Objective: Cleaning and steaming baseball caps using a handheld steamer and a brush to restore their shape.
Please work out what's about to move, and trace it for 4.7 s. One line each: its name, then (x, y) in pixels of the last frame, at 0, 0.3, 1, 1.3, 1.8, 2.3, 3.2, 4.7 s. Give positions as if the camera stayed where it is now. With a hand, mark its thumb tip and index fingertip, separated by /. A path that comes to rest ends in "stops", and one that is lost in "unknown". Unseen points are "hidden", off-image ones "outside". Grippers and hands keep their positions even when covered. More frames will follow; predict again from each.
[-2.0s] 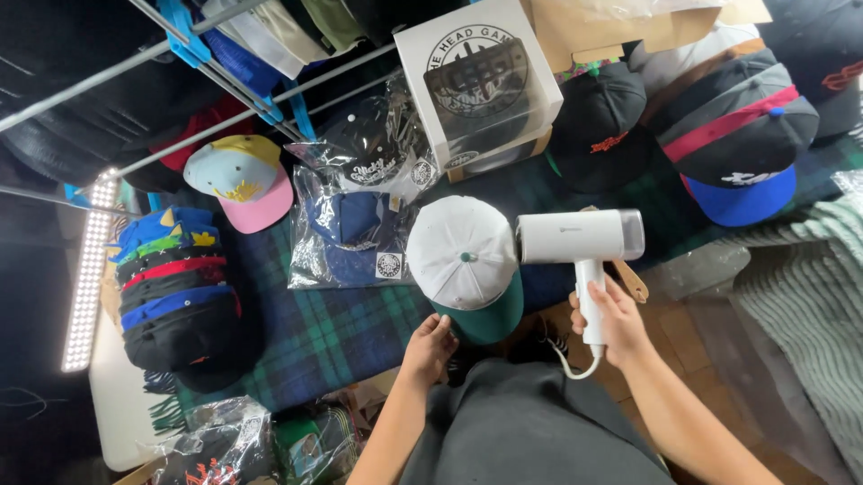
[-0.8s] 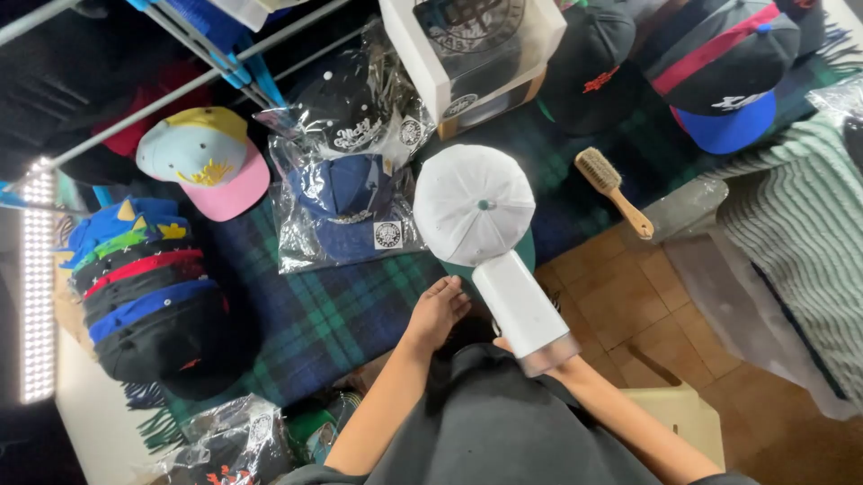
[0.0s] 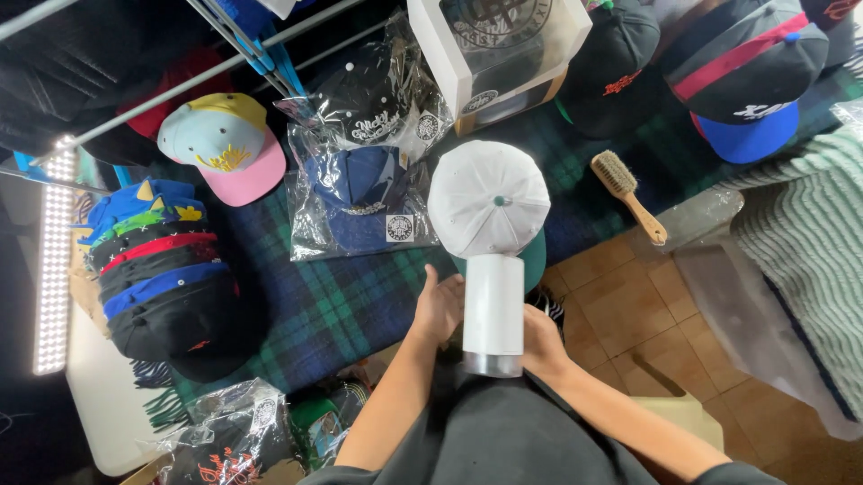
white handheld steamer: (494, 314) (558, 301) (609, 183) (588, 198) (581, 218) (524, 223) (358, 248) (536, 83)
left hand: (426, 264)/(473, 271) (428, 266)/(467, 278) (456, 276)/(469, 281) (471, 279)/(475, 284) (473, 276)/(476, 281) (476, 279)/(479, 280) (476, 277)/(481, 277) (466, 282)/(468, 281)
right hand: (501, 332)/(500, 312) (551, 305)/(547, 303) (607, 225)/(632, 237) (595, 219)/(611, 198) (591, 229)/(593, 186) (548, 208)/(566, 216) (400, 234)/(409, 219) (567, 128)/(565, 122)

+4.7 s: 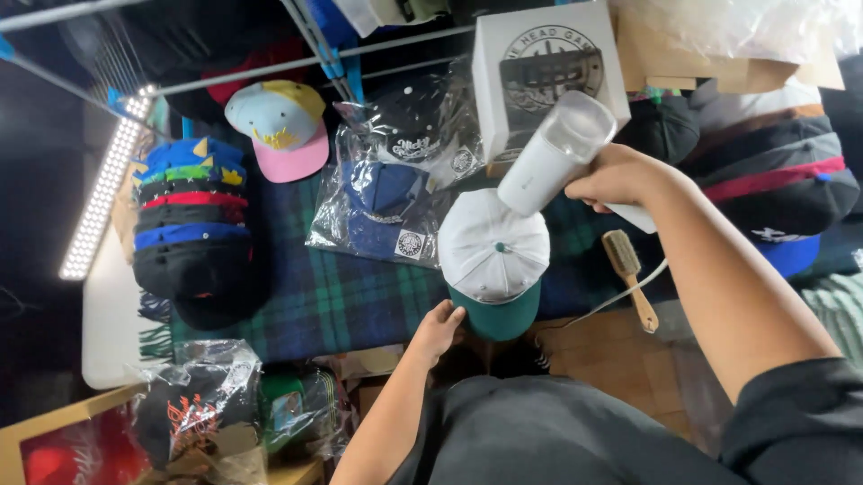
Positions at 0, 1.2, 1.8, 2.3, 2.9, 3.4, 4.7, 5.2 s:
white handheld steamer: (560, 156) (565, 208) (559, 217) stops
wooden brush: (630, 280) (630, 280) (627, 273) (519, 252) (443, 238) (413, 222) (549, 217) (536, 284)
right hand: (577, 203)/(579, 196) (550, 223)/(550, 229) (626, 315)/(639, 283) (548, 288)/(541, 262) (465, 237)/(450, 235) (431, 207)/(433, 220) (557, 252)/(561, 227) (555, 316)/(551, 298)

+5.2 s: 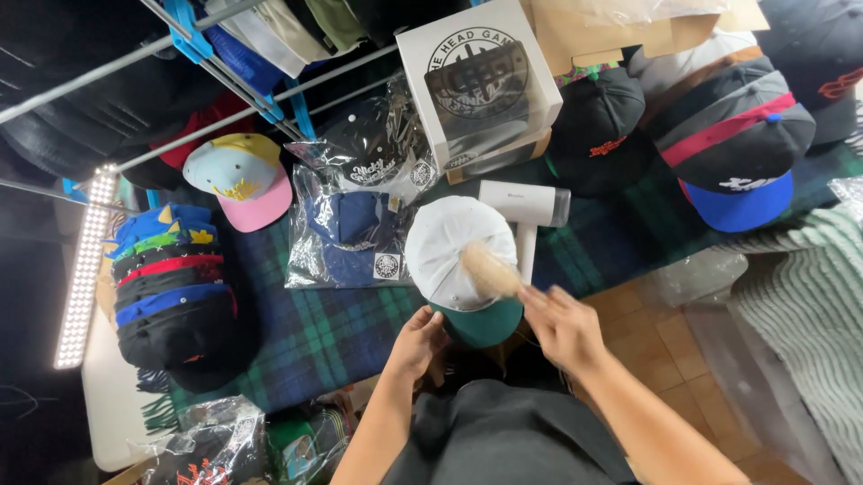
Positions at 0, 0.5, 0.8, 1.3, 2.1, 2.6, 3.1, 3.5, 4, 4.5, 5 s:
wooden brush: (507, 282) (529, 292) (526, 286) (465, 341) (505, 272) (605, 320) (463, 255) (511, 222) (571, 255) (553, 247) (553, 247)
left hand: (442, 313)/(443, 312) (439, 314)/(440, 314) (440, 313)/(441, 313) (424, 305)/(441, 306) (395, 304)/(433, 312) (393, 306)/(433, 314) (397, 300)/(424, 311) (397, 303)/(424, 310) (405, 287)/(414, 286) (417, 290)/(404, 265) (423, 290)/(401, 260)
right hand: (532, 310)/(523, 294) (524, 344)/(537, 311) (517, 333)/(533, 298) (491, 365)/(473, 345) (498, 326)/(510, 298) (598, 352)/(603, 331) (511, 274)/(501, 277) (553, 257)/(547, 230) (573, 277)/(576, 266) (532, 249)/(522, 226) (513, 246)/(511, 221)

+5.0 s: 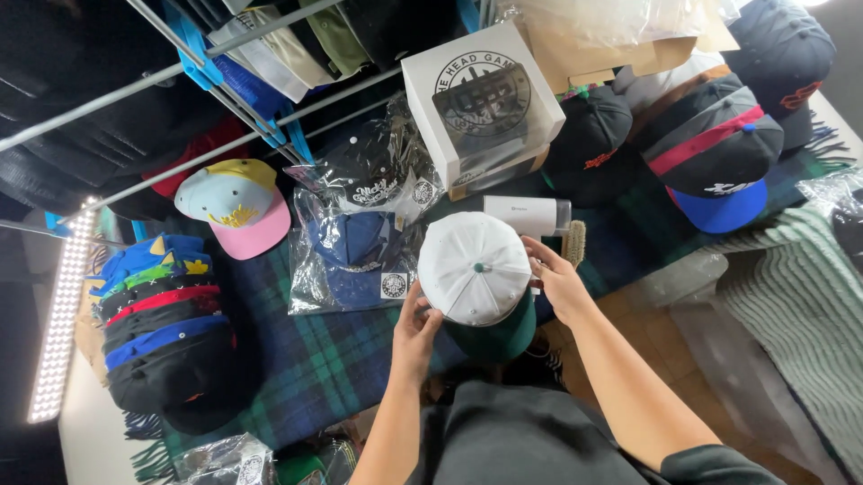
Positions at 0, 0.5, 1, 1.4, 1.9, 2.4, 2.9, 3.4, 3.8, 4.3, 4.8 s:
white cap with green brim: (477, 283) (475, 286) (479, 283) (488, 278) (560, 341) (494, 321) (486, 313) (485, 311) (489, 307) stops
left hand: (443, 311)/(417, 282) (439, 312)/(413, 281) (441, 315)/(409, 278) (449, 321)/(399, 265) (506, 357)/(492, 346) (439, 323)/(433, 318) (431, 310)/(417, 307) (472, 280)/(422, 290) (483, 271)/(416, 273) (468, 260)/(419, 264) (456, 260)/(419, 263)
right hand: (527, 261)/(523, 237) (526, 269)/(518, 234) (535, 270)/(527, 230) (551, 256)/(530, 207) (606, 283)/(591, 292) (530, 272)/(525, 261) (532, 270)/(541, 257) (513, 250)/(518, 234) (495, 259)/(510, 224) (489, 255)/(503, 219) (482, 256)/(499, 216)

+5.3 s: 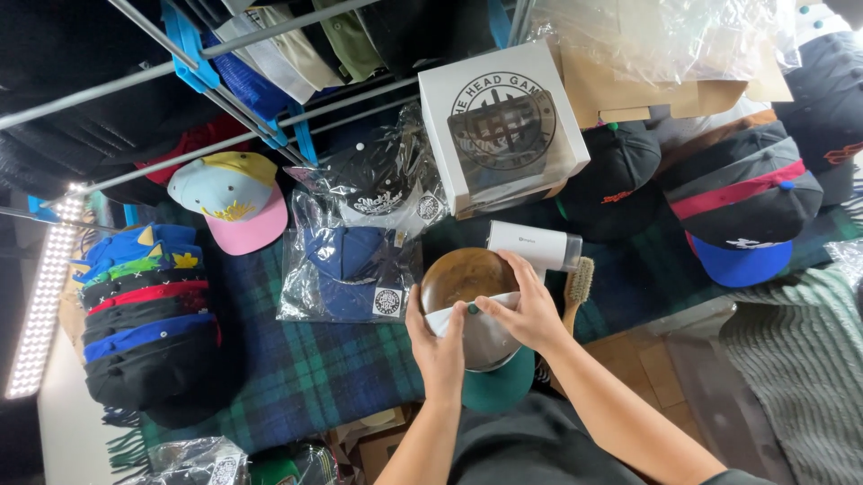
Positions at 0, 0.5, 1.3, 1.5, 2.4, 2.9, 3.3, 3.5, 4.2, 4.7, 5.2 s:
white cap with green brim: (487, 345) (482, 345) (478, 343) (478, 342) (477, 340) (478, 360) (498, 445) (490, 451) (529, 358) (532, 356) (498, 373)
left hand: (464, 302)/(415, 288) (412, 306)/(418, 278) (405, 291)/(426, 265) (407, 291)/(428, 264) (405, 283)/(432, 262) (393, 292)/(422, 278) (424, 395)/(465, 412) (404, 391)/(442, 415) (464, 376)/(486, 346) (486, 392)/(507, 374) (437, 379)/(470, 367)
right hand: (474, 300)/(498, 249) (524, 268)/(495, 250) (523, 258)/(497, 253) (522, 256)/(495, 250) (518, 252)/(484, 243) (536, 270)/(516, 271) (529, 390)/(505, 400) (519, 404)/(498, 406) (589, 342)/(566, 322) (572, 337)/(554, 320) (554, 362)/(515, 357)

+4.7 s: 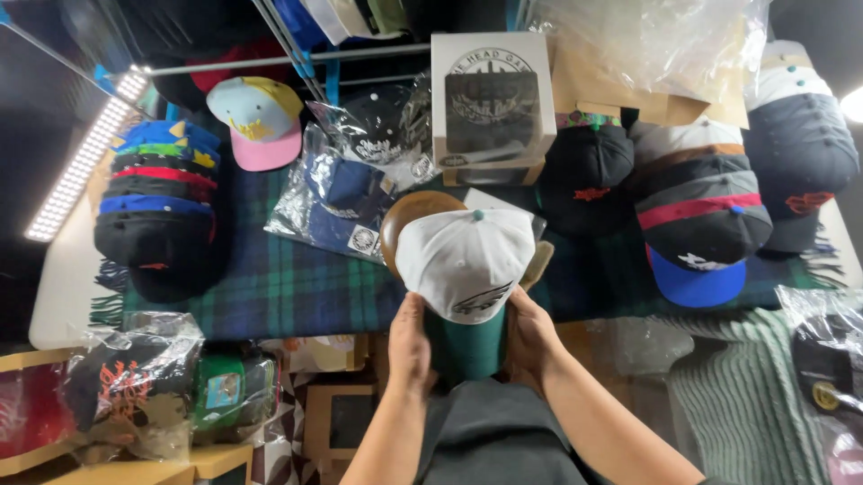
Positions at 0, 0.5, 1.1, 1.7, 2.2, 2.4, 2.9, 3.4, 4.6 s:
white cap with green brim: (465, 287) (433, 296) (429, 304) (447, 307) (472, 350) (476, 315) (568, 334) (607, 246) (583, 197)
wooden brush: (534, 272) (534, 272) (534, 272) (534, 272) (534, 272) (534, 272) (534, 272) (529, 277) (512, 288)
left hand: (413, 294)/(437, 290) (377, 282)/(412, 287) (384, 258)/(425, 279) (395, 242)/(434, 245) (461, 301)/(465, 297) (467, 261)/(474, 263) (484, 285)/(492, 270) (532, 310)/(538, 292) (589, 247)/(565, 227)
right hand: (508, 287)/(497, 271) (483, 298)/(453, 289) (493, 316)/(447, 297) (514, 324)/(472, 312) (533, 356)/(517, 339) (540, 384)/(537, 375) (589, 390)/(592, 371) (634, 292)/(636, 281) (599, 245)/(598, 263)

